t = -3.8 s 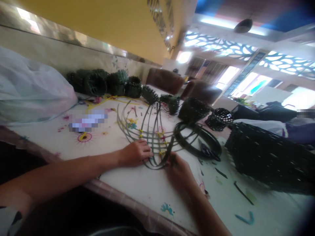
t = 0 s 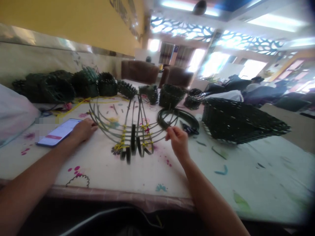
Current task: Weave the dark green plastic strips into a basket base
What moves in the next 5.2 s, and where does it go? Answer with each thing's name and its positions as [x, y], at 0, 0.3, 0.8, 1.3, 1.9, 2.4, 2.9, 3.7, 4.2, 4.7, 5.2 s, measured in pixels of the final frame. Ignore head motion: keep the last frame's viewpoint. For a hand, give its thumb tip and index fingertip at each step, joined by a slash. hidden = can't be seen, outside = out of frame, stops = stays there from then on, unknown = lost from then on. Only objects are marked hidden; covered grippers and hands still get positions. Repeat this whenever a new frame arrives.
short yellow tie: hidden hidden hidden [147, 141] [149, 139] [162, 129] [142, 143] [140, 143] [141, 143] [140, 139] [140, 140]
right hand: [168, 127]/[167, 134] [168, 127]/[167, 135] [160, 132]/[161, 129] [148, 142]/[151, 149] [151, 139]/[154, 147] [164, 132]/[165, 140] [147, 142]/[151, 148] [149, 139]/[150, 144] [149, 140]/[149, 145] [145, 135]/[148, 140] [145, 135]/[150, 140]

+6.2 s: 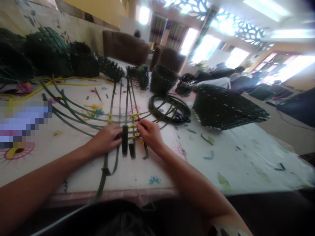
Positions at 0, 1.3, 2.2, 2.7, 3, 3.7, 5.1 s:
woven lattice of dark green strips: [123, 127] [122, 126] [127, 123] [123, 120] [125, 120] [124, 127] [127, 128]
short yellow tie: [132, 132] [129, 132] [125, 131] [128, 132] [128, 132] hidden hidden
left hand: [122, 137]/[122, 139] [122, 140]/[123, 139] [126, 135]/[126, 134] [122, 132]/[122, 129] [123, 134]/[125, 131] [123, 139]/[124, 142] [127, 140]/[127, 142]
right hand: [137, 124]/[140, 131] [133, 130]/[133, 134] [125, 136]/[127, 138] [130, 138]/[131, 139] [132, 137]/[131, 139] [129, 138]/[129, 145] [133, 136]/[127, 138]

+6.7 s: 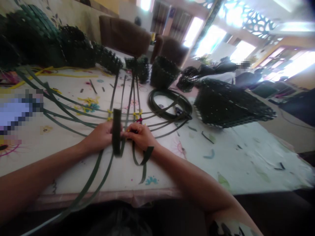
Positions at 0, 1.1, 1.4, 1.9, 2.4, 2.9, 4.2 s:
left hand: [124, 134]/[122, 132] [126, 138]/[122, 140] [124, 137]/[121, 139] [121, 136]/[115, 138] [120, 136]/[117, 138] [120, 135]/[117, 136] [126, 138]/[123, 141]
right hand: [123, 134]/[127, 137] [127, 131]/[123, 129] [125, 135]/[124, 136] [130, 137]/[132, 139] [130, 138]/[131, 140] [123, 142]/[122, 146] [129, 132]/[129, 136]

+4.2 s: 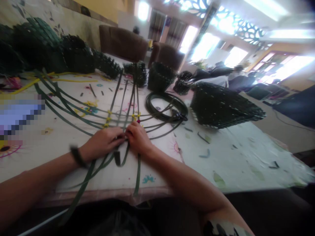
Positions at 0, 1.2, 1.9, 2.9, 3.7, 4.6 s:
woven lattice of dark green strips: [122, 127] [122, 127] [123, 124] [130, 115] stops
short yellow tie: hidden [123, 139] [124, 135] [130, 124] hidden hidden
left hand: [124, 139]/[121, 141] [118, 140]/[117, 140] [117, 135]/[116, 136] [128, 128]/[125, 130] [129, 126]/[126, 127] [129, 127]/[127, 127]
right hand: [127, 133]/[127, 137] [128, 135]/[126, 138] [150, 113]/[145, 115] [133, 122]/[135, 123] [128, 130]/[130, 130] [129, 128]/[132, 129]

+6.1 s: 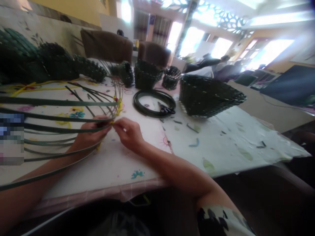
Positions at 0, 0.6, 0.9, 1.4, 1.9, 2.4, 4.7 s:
woven lattice of dark green strips: [109, 118] [109, 118] [109, 118] [108, 119] [109, 119] [108, 120] [107, 126]
short yellow tie: [112, 123] [114, 125] [112, 124] [112, 123] [113, 126] [113, 124] [112, 135]
right hand: [114, 125]/[113, 129] [112, 124]/[117, 129] [112, 127]/[113, 131] [113, 125]/[113, 129] [111, 126]/[117, 130] [113, 126]/[112, 131] [127, 128]/[124, 116]

